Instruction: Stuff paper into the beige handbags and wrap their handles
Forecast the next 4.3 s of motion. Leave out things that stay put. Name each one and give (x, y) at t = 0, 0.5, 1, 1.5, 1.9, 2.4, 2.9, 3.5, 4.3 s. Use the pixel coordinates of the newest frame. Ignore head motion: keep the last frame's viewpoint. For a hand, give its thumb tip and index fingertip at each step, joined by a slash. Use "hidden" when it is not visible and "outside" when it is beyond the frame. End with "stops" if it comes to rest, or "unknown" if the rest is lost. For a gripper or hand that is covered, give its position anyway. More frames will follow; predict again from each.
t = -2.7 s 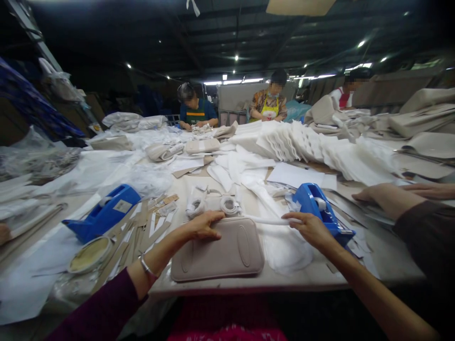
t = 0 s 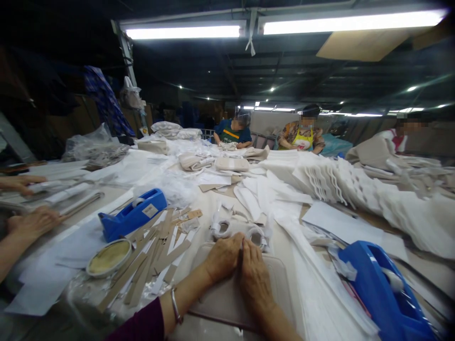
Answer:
beige handbag: (240, 289) (243, 286) (241, 277) (239, 277) (240, 276) stops
left hand: (240, 250)/(245, 244) (244, 222)/(244, 222) unknown
right hand: (246, 261)/(240, 241) (250, 266)/(238, 247) (248, 259)/(237, 242) (247, 256)/(236, 243) (301, 234)/(301, 241) (320, 264)/(316, 263) (326, 256)/(323, 257) (306, 251)/(287, 230) outside

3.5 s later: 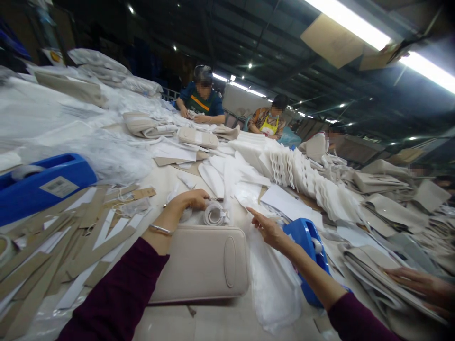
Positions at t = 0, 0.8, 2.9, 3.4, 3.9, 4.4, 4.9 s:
beige handbag: (200, 262) (200, 260) (197, 256) (203, 268) (203, 268) (191, 275) (194, 282)
translucent paper strip: hidden hidden hidden hidden (209, 200) (208, 198) (207, 216)
left hand: (203, 209)/(208, 209) (205, 210)/(207, 209) (192, 195)/(195, 192) (192, 198)/(198, 189) (199, 200)/(206, 197) (207, 198)/(205, 192) (202, 215)/(202, 215)
right hand: (261, 229)/(248, 211) outside unknown

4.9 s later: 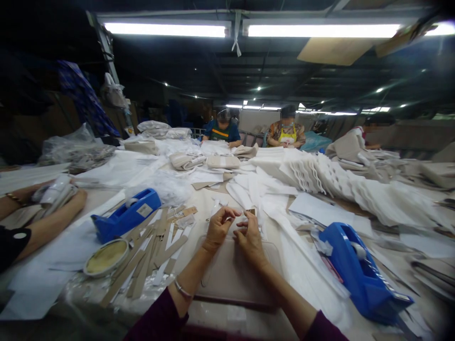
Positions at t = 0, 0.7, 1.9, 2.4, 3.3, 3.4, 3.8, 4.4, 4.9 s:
translucent paper strip: (238, 221) (236, 221) (234, 246) (231, 250) (231, 234) (230, 240) (231, 271) outside (237, 340)
left hand: (234, 219)/(234, 219) (232, 224)/(234, 217) (229, 221)/(236, 218) (234, 220)/(237, 219) (234, 256)/(243, 250) (232, 267)/(242, 256) (233, 269)/(242, 257) (235, 276)/(243, 256) (236, 275)/(242, 255)
right hand: (239, 231)/(241, 214) (238, 207)/(238, 211) (237, 255)/(227, 259) (233, 265)/(224, 269) (234, 296)/(225, 281) (238, 304)/(226, 288) outside outside outside

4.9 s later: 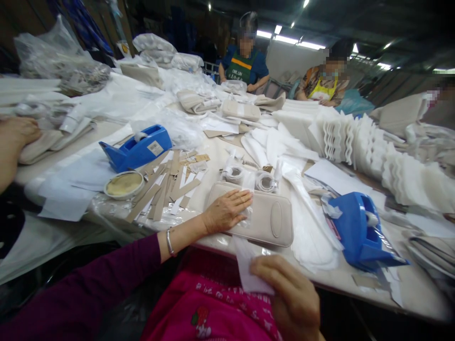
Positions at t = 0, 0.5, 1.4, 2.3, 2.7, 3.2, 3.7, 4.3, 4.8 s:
translucent paper strip: (247, 263) (247, 201) (248, 200) (250, 204) (248, 206) (248, 209) (243, 208) stops
piece of clear tape: hidden hidden hidden hidden (406, 269) (311, 222) (245, 190) (247, 182) hidden
left hand: (246, 218)/(255, 203) (239, 210)/(244, 212) (244, 214)/(253, 201) (244, 212)/(258, 201) (244, 213)/(258, 201) stops
right hand: (266, 270)/(251, 272) (253, 189)/(251, 191) (260, 182)/(255, 180) unknown

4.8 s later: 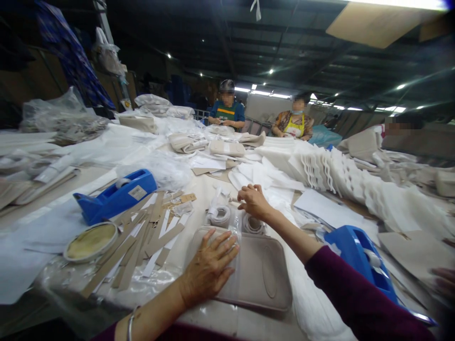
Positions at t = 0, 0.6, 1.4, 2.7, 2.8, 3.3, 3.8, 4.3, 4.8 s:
beige handbag: (240, 267) (240, 272) (238, 267) (240, 248) (240, 248) (243, 252) (233, 297) (257, 308) (252, 276)
translucent paper strip: (232, 260) (230, 263) (232, 257) (222, 249) (222, 249) (227, 251) (216, 297) (238, 300) (227, 268)
left hand: (232, 268)/(242, 250) (228, 270)/(242, 251) (213, 249)/(219, 233) (203, 239)/(217, 221) (204, 239)/(218, 221) (214, 240)/(224, 225) (207, 262)/(214, 249) (298, 269)/(298, 271) (275, 248)/(267, 251)
right hand: (237, 210)/(238, 203) (245, 196)/(243, 195) (270, 244)/(272, 226) unknown

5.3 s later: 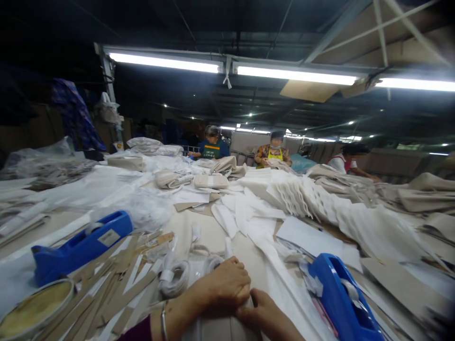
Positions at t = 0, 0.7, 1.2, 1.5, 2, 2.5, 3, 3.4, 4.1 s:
beige handbag: (220, 317) (210, 292) (221, 318) outside (233, 338) (237, 334) (238, 330) (234, 332) (229, 339)
translucent paper strip: (196, 284) (197, 277) (196, 282) outside (214, 337) (215, 327) (216, 320) (215, 333) outside
white foam insert: (249, 208) (239, 211) (251, 223) (290, 276) (311, 324) (301, 315) (304, 321) (296, 328) (297, 314)
left hand: (247, 293)/(242, 293) (250, 295)/(239, 295) (249, 295)/(239, 300) (252, 286)/(242, 295) (253, 279)/(246, 294) (253, 279)/(245, 294) (253, 280)/(245, 293) (255, 284)/(250, 290) (255, 291)/(263, 295)

